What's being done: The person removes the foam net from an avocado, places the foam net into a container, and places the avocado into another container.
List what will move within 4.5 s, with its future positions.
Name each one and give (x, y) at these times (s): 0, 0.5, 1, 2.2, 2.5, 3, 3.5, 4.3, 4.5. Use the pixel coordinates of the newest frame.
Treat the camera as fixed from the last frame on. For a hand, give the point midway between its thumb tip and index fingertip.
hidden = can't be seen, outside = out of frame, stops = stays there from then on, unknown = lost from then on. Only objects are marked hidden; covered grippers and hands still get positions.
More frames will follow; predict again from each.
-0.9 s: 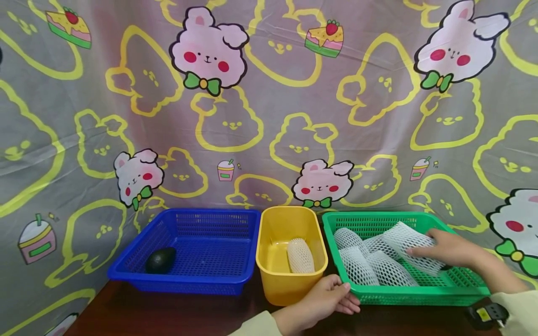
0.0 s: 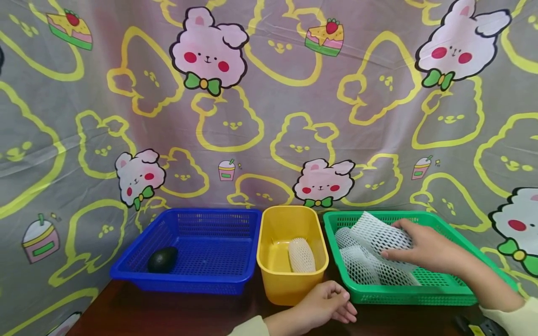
dark green avocado: (390, 244) (374, 251) (359, 267) (310, 317) (303, 323) (297, 321) (298, 320) (302, 321) (304, 321)
white foam net: (383, 240) (366, 247) (350, 263) (300, 315) (294, 321) (289, 320) (289, 320) (294, 320) (297, 320)
left hand: (350, 298) (336, 305) (317, 309) (268, 308) (265, 313) (261, 318) (266, 315) (273, 321) (274, 322)
right hand: (386, 242) (368, 250) (352, 267) (305, 316) (299, 327) (293, 325) (294, 322) (301, 322) (308, 321)

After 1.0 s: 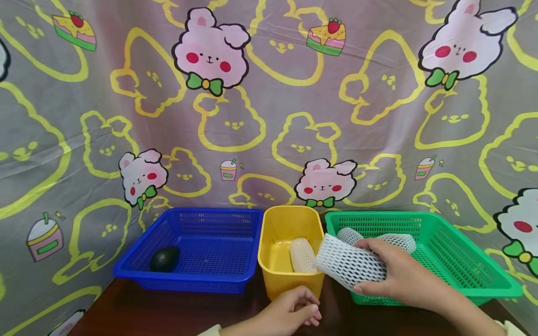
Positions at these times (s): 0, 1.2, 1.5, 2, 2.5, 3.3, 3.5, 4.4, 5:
dark green avocado: (360, 268) (310, 317) (303, 323) stops
white foam net: (351, 263) (301, 315) (295, 321) (289, 320) (290, 320) (295, 320) (298, 320) stops
left hand: (317, 309) (269, 308) (266, 313) (262, 318) (267, 315) (274, 321) (275, 322) (288, 325) unknown
right hand: (353, 267) (306, 316) (300, 327) (294, 325) (295, 323) (301, 322) (308, 322) (311, 327) (310, 326)

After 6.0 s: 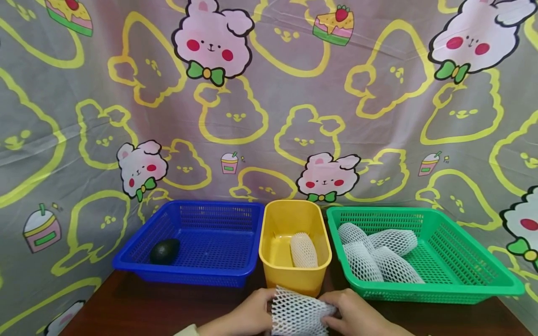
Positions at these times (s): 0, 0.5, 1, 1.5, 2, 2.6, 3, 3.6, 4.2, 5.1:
dark green avocado: (292, 313) (289, 311) (287, 311) (285, 312) (280, 312) (273, 309) (269, 307) (263, 306) (260, 305) (258, 303)
white foam net: (300, 313) (299, 313) (300, 313) (297, 316) (301, 318) (314, 312) (328, 309) (319, 271) (296, 230) (279, 236)
left hand: (283, 318) (281, 313) (278, 312) (279, 314) (276, 312) (267, 309) (262, 307) (256, 306) (254, 306) (252, 305)
right hand: (316, 319) (319, 318) (314, 317) (305, 319) (312, 321) (325, 315) (337, 309) (331, 269) (310, 234) (289, 240)

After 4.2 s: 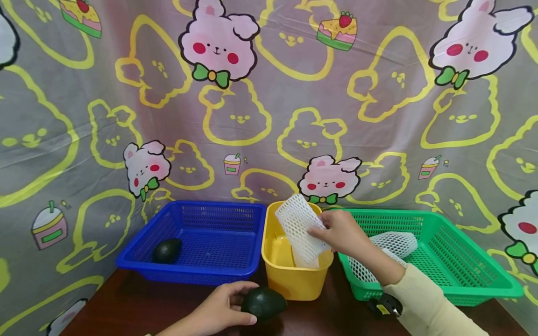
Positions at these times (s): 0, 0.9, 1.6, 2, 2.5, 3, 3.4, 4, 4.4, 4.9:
dark green avocado: (263, 303) (261, 302) (260, 302) (259, 302) (259, 302) (257, 298) (248, 294) (224, 272) (210, 250) (206, 237)
white foam net: (303, 228) (284, 234) (283, 238) (281, 246) stops
left hand: (257, 304) (255, 304) (254, 303) (254, 304) (253, 303) (250, 299) (242, 294) (216, 271) (203, 250) (200, 238)
right hand: (312, 234) (291, 240) (286, 245) (285, 249) (286, 250) (289, 246) (285, 235) (273, 239) (257, 259) (245, 286)

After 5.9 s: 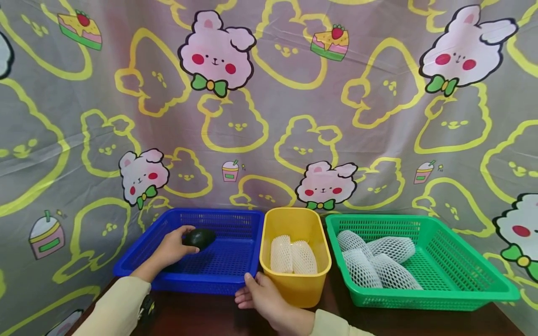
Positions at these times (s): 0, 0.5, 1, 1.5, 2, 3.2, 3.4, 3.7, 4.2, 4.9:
left hand: (195, 240) (194, 243) (193, 246) (189, 247) (190, 245) (195, 243) (198, 243) (201, 242) (213, 246) (252, 253)
right hand: (242, 280) (241, 280) (241, 279) (241, 279) (242, 279) (245, 288) (246, 289) (253, 288) (274, 270) (306, 251)

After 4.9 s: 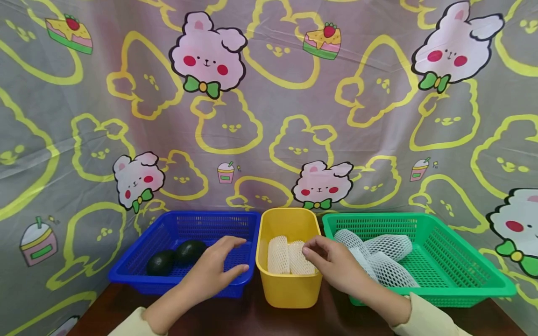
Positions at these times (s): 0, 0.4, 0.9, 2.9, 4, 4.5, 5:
avocado in white foam net: (392, 273) (392, 273) hidden (385, 266) (387, 268) (390, 258) (393, 248)
left hand: (247, 255) (282, 261) (319, 283) (353, 291) stops
right hand: (302, 252) (322, 244) (346, 239) (389, 273) (395, 274) unknown

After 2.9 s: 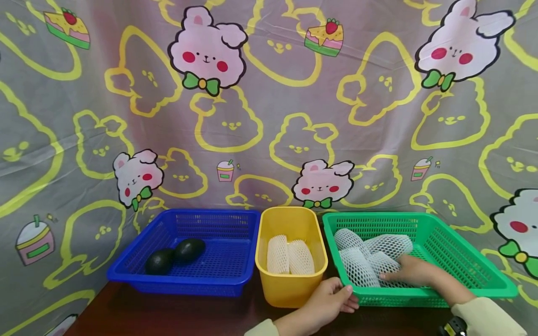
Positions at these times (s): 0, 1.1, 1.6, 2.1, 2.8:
avocado in white foam net: (385, 267) (388, 268) (391, 259) (394, 249) (373, 239)
left hand: (353, 292) (354, 293) (354, 292) (353, 295) (344, 307)

